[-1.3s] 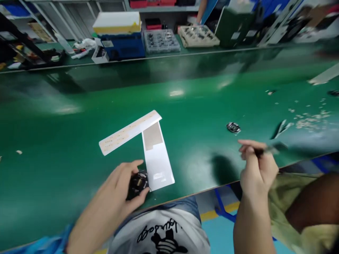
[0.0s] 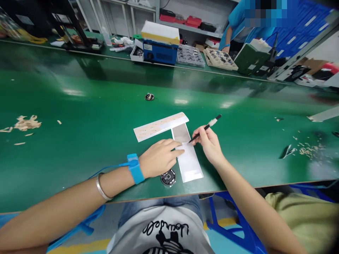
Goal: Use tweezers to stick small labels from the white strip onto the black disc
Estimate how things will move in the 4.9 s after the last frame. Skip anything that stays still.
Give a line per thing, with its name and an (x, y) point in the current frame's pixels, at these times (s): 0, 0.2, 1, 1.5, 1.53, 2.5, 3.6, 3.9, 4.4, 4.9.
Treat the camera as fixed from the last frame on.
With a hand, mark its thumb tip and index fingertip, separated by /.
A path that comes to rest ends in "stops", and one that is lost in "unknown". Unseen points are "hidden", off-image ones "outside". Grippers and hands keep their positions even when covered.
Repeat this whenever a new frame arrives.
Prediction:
black tweezers with taped handle: (206, 128) (203, 132) (218, 134) (218, 172) (218, 175) (203, 192) (207, 197) stops
small grey label: hidden hidden hidden (183, 167) (181, 168) (176, 172) hidden hidden hidden hidden
left hand: (176, 155)/(185, 153) (175, 155)/(184, 153) (179, 176)/(172, 156) (173, 181)/(174, 166) (172, 181)/(175, 168) (169, 175)/(174, 177) (170, 173)/(175, 175) (169, 174)/(172, 178) stops
right hand: (199, 127)/(196, 133) (189, 137)/(194, 136) (202, 137)/(206, 135) (199, 169)/(200, 168) (197, 172)/(200, 170) (187, 182)/(191, 183) stops

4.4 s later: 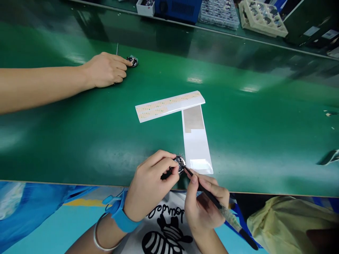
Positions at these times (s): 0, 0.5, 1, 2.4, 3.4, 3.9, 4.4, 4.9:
black tweezers with taped handle: (217, 203) (217, 203) (216, 205) (218, 196) (262, 142) (186, 84) (200, 84) (224, 173)
left hand: (172, 165)/(177, 170) (172, 164)/(176, 169) (173, 165)/(176, 171) (176, 171)/(181, 164) (164, 151)/(169, 129) (160, 137)/(164, 120) (160, 141)/(165, 121) (175, 170)/(181, 156)
right hand: (191, 179)/(198, 184) (192, 178)/(199, 182) (189, 178)/(196, 183) (192, 176)/(197, 174) (214, 135)/(221, 133) (170, 91)/(177, 92) (186, 89)/(192, 88) (198, 164)/(202, 165)

